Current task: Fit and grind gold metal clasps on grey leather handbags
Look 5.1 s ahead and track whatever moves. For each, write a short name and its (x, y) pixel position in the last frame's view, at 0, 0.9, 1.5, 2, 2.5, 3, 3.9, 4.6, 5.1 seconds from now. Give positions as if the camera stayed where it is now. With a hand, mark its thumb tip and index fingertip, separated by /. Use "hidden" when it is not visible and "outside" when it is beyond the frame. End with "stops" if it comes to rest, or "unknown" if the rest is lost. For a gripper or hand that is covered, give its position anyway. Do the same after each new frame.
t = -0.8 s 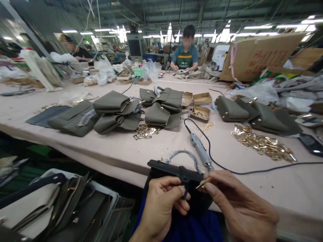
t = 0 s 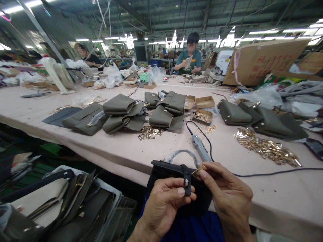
black handbag with wrapped handle: (182, 188) (184, 190) (188, 193) (186, 200) (183, 202) (180, 206) (186, 207) (187, 209) (182, 203)
gold metal clasp: (197, 171) (197, 165) (198, 170) (188, 178) (183, 178) (181, 175) (187, 177) hidden hidden
left hand: (190, 192)/(190, 184) (191, 175)/(185, 166) (191, 174)/(190, 173) (192, 182)/(195, 178) (189, 183)/(193, 176) (187, 179)/(187, 183) (185, 178)/(194, 180) (188, 170)/(195, 178) (185, 164)/(190, 168)
right hand: (202, 173)/(205, 165) (202, 165)/(204, 159) (203, 170)/(204, 163) (191, 173)/(187, 171) (187, 172)/(185, 174) (188, 175)/(180, 173) (195, 181)/(184, 180) (196, 175)/(191, 182) (193, 173)/(190, 172)

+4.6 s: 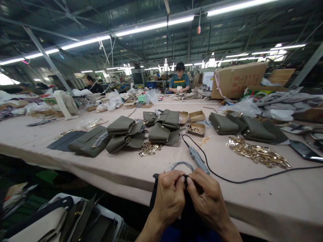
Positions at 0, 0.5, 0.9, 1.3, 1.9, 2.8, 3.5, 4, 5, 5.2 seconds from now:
black handbag with wrapped handle: (185, 210) (181, 208) (178, 208) (177, 205) (183, 210) (183, 203) (185, 201) (186, 201) (186, 209) (187, 211)
gold metal clasp: hidden hidden (182, 172) (182, 173) (183, 170) (183, 165) (185, 163) (184, 164) (186, 175) (187, 177)
left hand: (183, 176)/(189, 182) (181, 172)/(186, 176) (180, 169)/(183, 175) (179, 169)/(183, 174) (181, 173)/(185, 178) (188, 168)/(190, 164) (186, 166)/(188, 157) (186, 167)/(188, 161) (186, 175)/(188, 173) (187, 176)/(189, 175)
right hand: (189, 179)/(187, 186) (188, 178)/(185, 178) (185, 182)/(181, 175) (184, 199)/(183, 200) (184, 173)/(182, 175) (185, 165)/(182, 162) (186, 159)/(186, 158) (186, 160)/(185, 160) (188, 170)/(186, 169) (189, 170)/(187, 170)

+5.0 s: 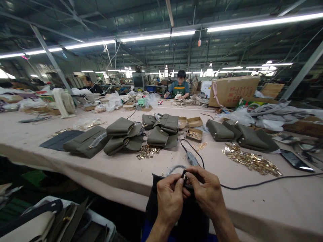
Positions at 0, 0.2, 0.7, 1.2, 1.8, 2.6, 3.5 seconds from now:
left hand: (185, 178)/(187, 177) (186, 179)/(188, 178) (186, 177)/(189, 178) (188, 183)/(188, 178) (188, 180)/(188, 175) (186, 178)/(184, 174) (186, 176)/(182, 172)
right hand: (187, 173)/(185, 172) (188, 173)/(186, 173) (188, 177)/(186, 177) (189, 174)/(189, 174) (190, 175)/(185, 171) (187, 170)/(184, 167) (187, 169)/(184, 165)

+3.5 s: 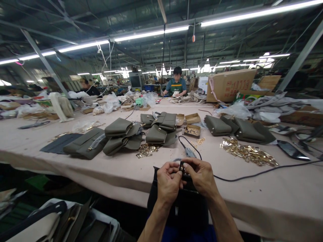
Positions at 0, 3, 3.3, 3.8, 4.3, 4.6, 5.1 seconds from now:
black handbag with wrapped handle: (182, 205) (161, 187) (169, 188) (176, 196) (177, 200) stops
gold metal clasp: (182, 169) hidden (171, 158) (176, 159) hidden hidden hidden
gold clasp backing plate: hidden hidden (166, 135) (177, 158) (177, 161) stops
left hand: (183, 170)/(179, 167) (175, 165)/(179, 167) (172, 159)/(177, 161) (177, 162)/(182, 158) (178, 164)/(183, 159) stops
right hand: (184, 164)/(181, 161) (147, 152)/(146, 154) (164, 139)/(166, 134) (177, 153)/(176, 154) (177, 156)/(177, 155) stops

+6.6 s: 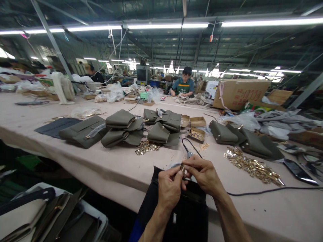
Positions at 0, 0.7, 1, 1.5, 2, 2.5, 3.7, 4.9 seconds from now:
black handbag with wrapped handle: (179, 211) (179, 212) (180, 213) (183, 217) (181, 222) (180, 221) (179, 215) (181, 212)
gold clasp backing plate: (182, 167) (185, 174) (185, 172) (183, 174) (176, 183) (176, 185) stops
grey corded electric rotary tool: (190, 155) (190, 155) (190, 155) (190, 155) (190, 155) (198, 165) hidden (214, 161)
left hand: (184, 170)/(188, 167) (188, 174)/(190, 177) (187, 173)/(188, 173) (186, 176)/(185, 175) (180, 182)/(179, 184) (178, 186)/(179, 187) stops
right hand: (184, 166)/(181, 163) (189, 175)/(184, 175) (190, 173)/(183, 167) (196, 218)/(198, 189) unknown

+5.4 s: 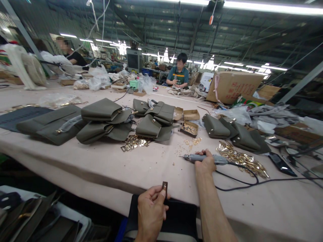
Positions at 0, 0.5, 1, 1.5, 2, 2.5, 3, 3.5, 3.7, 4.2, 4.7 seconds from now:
black handbag with wrapped handle: (170, 220) (166, 233) (166, 237) (166, 239) (165, 238) (162, 229) (164, 222) (164, 219) (164, 220) stops
gold clasp backing plate: (165, 188) (166, 189) (166, 190) (166, 192) (168, 193) (167, 190) (166, 185) stops
grey corded electric rotary tool: (207, 159) (216, 175) (209, 194) (198, 207) (213, 176) (221, 161) (205, 156) (203, 156) (205, 157) stops
left hand: (167, 187)/(166, 189) (167, 189)/(168, 190) (166, 191)/(169, 191) (167, 193)/(170, 193) (169, 194)/(172, 197) (167, 195)/(169, 186) (168, 189)/(170, 192) (169, 188)/(169, 189) (168, 188)/(169, 189) (169, 188)/(169, 190) (167, 189)/(170, 193)
right hand: (205, 150)/(208, 154) (212, 158)/(215, 161) (201, 169)/(205, 171) (187, 174)/(191, 178) unknown

